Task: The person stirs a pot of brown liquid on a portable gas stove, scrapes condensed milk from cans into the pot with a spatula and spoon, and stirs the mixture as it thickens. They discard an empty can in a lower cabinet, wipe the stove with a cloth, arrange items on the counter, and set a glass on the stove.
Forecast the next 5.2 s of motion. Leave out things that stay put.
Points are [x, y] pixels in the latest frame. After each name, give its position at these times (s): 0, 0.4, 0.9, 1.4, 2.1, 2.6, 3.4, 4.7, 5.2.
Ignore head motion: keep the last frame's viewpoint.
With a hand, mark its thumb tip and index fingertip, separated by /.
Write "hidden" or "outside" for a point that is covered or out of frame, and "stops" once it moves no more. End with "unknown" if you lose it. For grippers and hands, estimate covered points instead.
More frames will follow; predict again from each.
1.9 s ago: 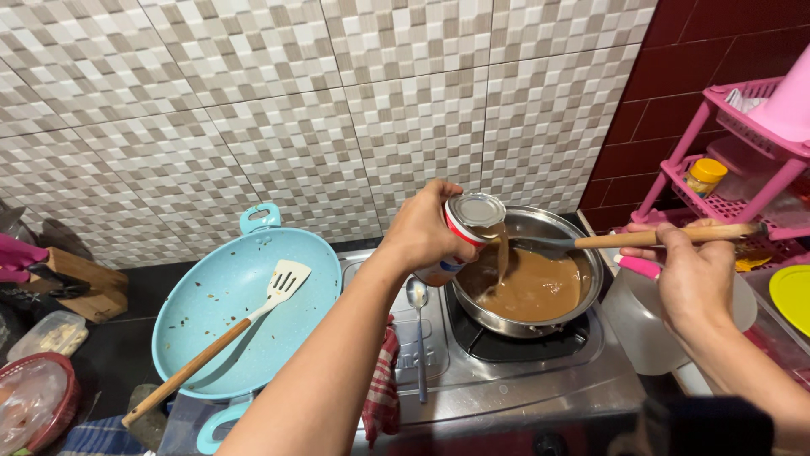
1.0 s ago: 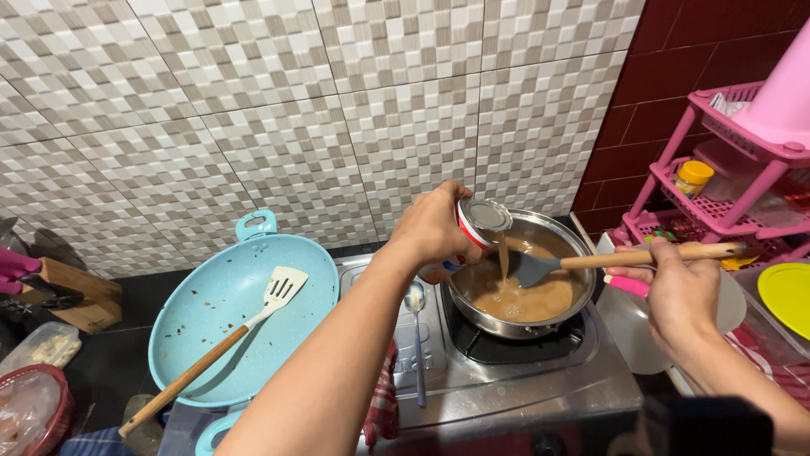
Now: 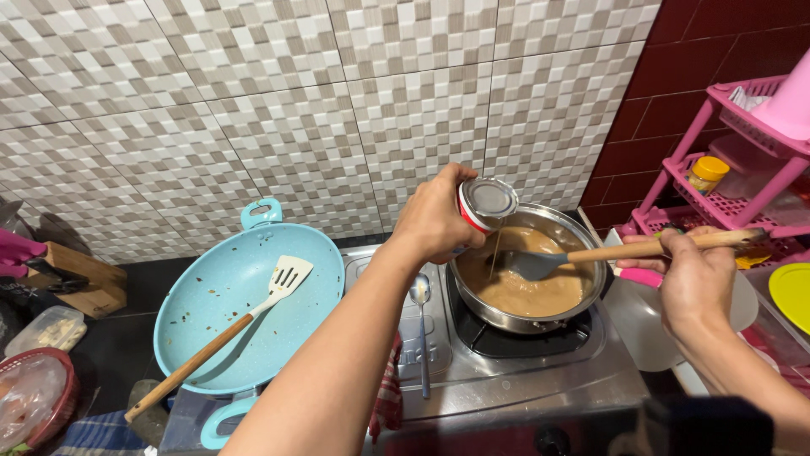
red and white milk can: [476, 217] [477, 207] [440, 215] [400, 253] [405, 255] [406, 253] [414, 250] [478, 232] [478, 225]
gray silicone spoon with wooden handle: [626, 251] [641, 239] [621, 263] [623, 278] [618, 248] [643, 257] [618, 276] [645, 237] [636, 248]
left hand: [481, 246]/[470, 176] [487, 236]/[464, 166] [463, 229]/[417, 169] [425, 263]/[374, 211] [427, 265]/[378, 212] [429, 265]/[380, 211] [436, 267]/[393, 207] [496, 251]/[484, 193] [497, 239]/[477, 180]
right hand: [670, 229]/[670, 234] [691, 225]/[690, 228] [674, 241]/[669, 246] [678, 247]/[685, 254] [665, 232]/[667, 238] [696, 244]/[702, 250] [677, 242]/[680, 249] [694, 219]/[689, 223] [684, 229]/[680, 230]

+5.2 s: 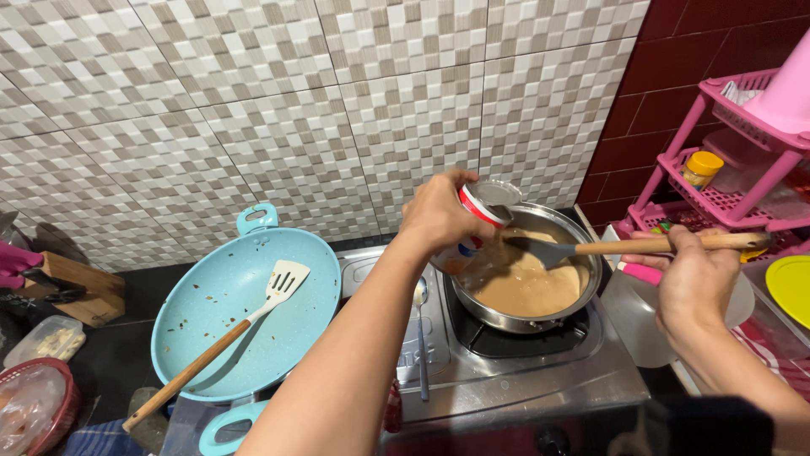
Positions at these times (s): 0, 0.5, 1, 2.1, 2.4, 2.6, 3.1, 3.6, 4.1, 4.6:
red and white milk can: [473, 225] [467, 211] [420, 235] [408, 253] [409, 252] [406, 251] [410, 250] [419, 248] [435, 243] [442, 239]
gray silicone spoon with wooden handle: [633, 246] [608, 269] [627, 270] [623, 262] [614, 276] [625, 274] [640, 255] [611, 239] [598, 262] [620, 267]
left hand: [492, 239]/[472, 181] [486, 224]/[448, 165] [442, 246]/[389, 197] [431, 267]/[376, 215] [431, 266]/[377, 214] [430, 266]/[376, 213] [428, 263]/[376, 210] [422, 249]/[383, 201] [436, 241]/[392, 187] [441, 237]/[399, 185]
right hand: [680, 226]/[676, 227] [659, 242]/[656, 251] [684, 242]/[685, 248] [671, 238]/[665, 246] [668, 246]/[668, 250] [682, 240]/[691, 244] [707, 233]/[720, 234] [644, 222]/[651, 227] [644, 230]/[651, 230] [672, 228]/[675, 232]

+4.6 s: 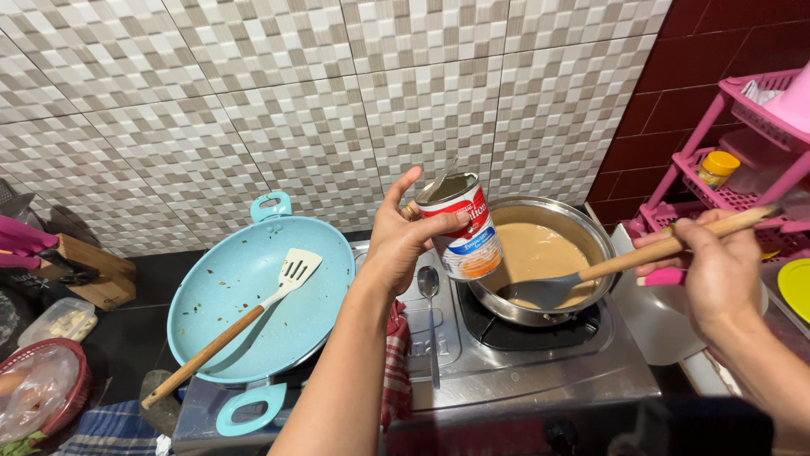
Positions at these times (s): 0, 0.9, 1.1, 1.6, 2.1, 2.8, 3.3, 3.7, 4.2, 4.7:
red and white milk can: [459, 227] [462, 222] [462, 222] [460, 227] [448, 227] [465, 229] [481, 234] [488, 230] [509, 223] [508, 212]
gray silicone spoon with wooden handle: [633, 258] [622, 231] [645, 229] [669, 246] [626, 278] [680, 240] [685, 244] [688, 244] [695, 243] [696, 237]
left hand: [460, 223]/[416, 173] [464, 216]/[419, 168] [464, 215]/[421, 167] [464, 220]/[421, 171] [455, 223]/[410, 174] [486, 227]/[455, 163] [502, 245]/[487, 194] [511, 249]/[500, 197] [509, 253]/[516, 205] [508, 247]/[530, 201]
right hand: [686, 221]/[689, 224] [662, 212]/[674, 215] [684, 210]/[698, 214] [724, 207]/[737, 214] [697, 262]/[688, 274] [747, 226]/[757, 236] [744, 227]/[753, 235] [747, 225]/[747, 233] [751, 225]/[759, 232] [747, 221]/[758, 232]

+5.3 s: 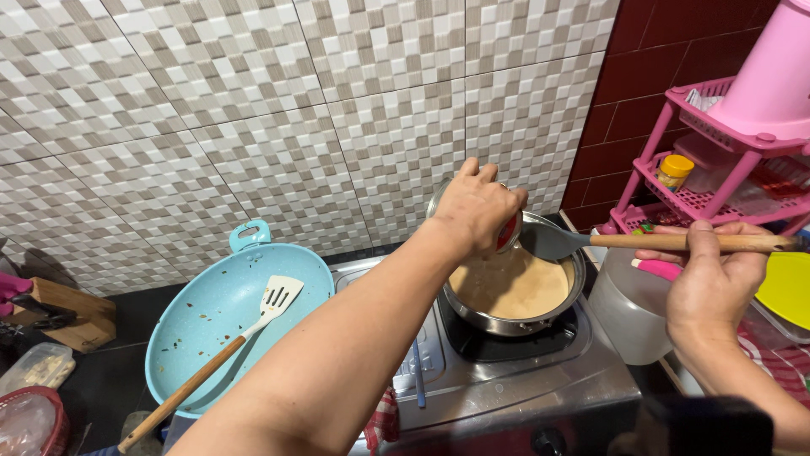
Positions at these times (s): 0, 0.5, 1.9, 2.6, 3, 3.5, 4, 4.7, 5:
red and white milk can: [481, 222] [495, 211] [431, 262] [396, 338] outside outside outside outside outside
gray silicone spoon with wooden handle: [653, 242] [654, 243] [634, 283] [611, 275] [603, 281] stops
left hand: [482, 253]/[511, 208] [499, 245]/[491, 182] [448, 271]/[385, 221] [414, 324]/[351, 266] [362, 448]/[292, 418] outside outside unknown
right hand: [701, 225]/[713, 233] [698, 225]/[707, 231] [690, 251]/[699, 253] [651, 266]/[633, 273] [541, 394]/[530, 390] outside outside outside outside

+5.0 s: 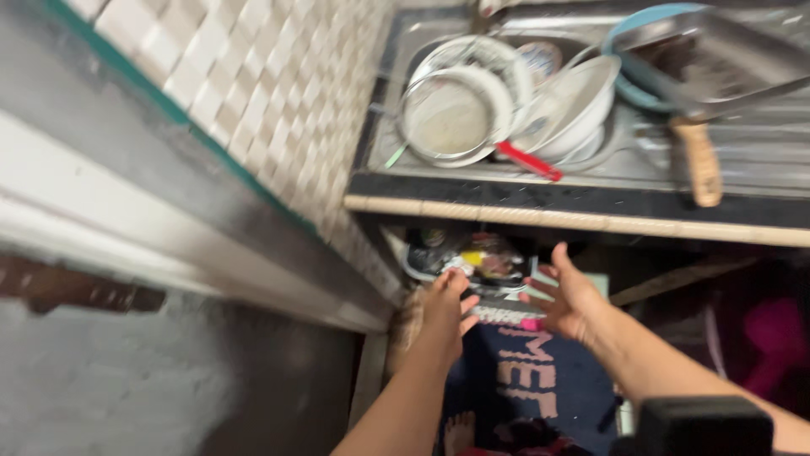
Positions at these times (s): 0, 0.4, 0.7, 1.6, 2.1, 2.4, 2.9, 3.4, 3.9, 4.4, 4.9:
left hand: [460, 275]/[458, 271] [793, 314]/[783, 301] outside unknown
right hand: [559, 246]/[538, 269] outside/[809, 364] outside unknown

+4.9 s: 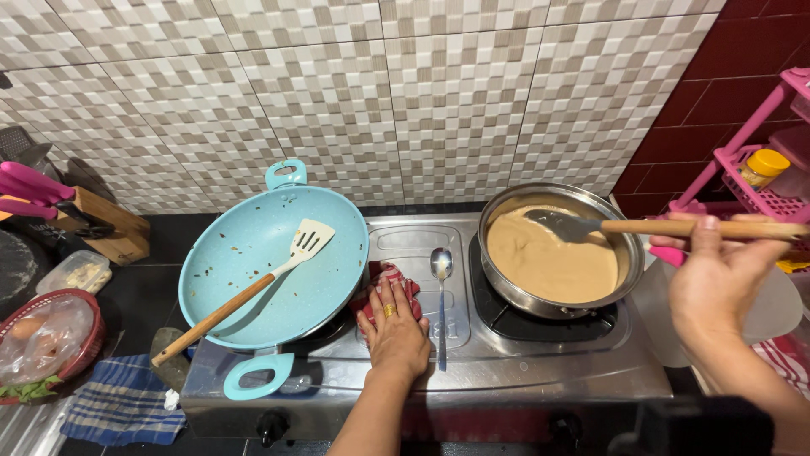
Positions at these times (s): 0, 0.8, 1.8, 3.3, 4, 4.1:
gray silicone spoon with wooden handle: [662, 228] [650, 246] [672, 241] [656, 258] [707, 240] [707, 240]
red and white checked cloth: [390, 299] [390, 298] [389, 298] [385, 319] stops
left hand: [426, 322]/[392, 283] [426, 322]/[393, 281] [426, 321]/[393, 280] [446, 212]/[451, 206] [662, 196]/[668, 198] [716, 206]/[720, 207]
right hand: [711, 223]/[739, 217] [700, 231]/[715, 232] [728, 226]/[756, 218] [739, 251]/[755, 260] [793, 275]/outside outside

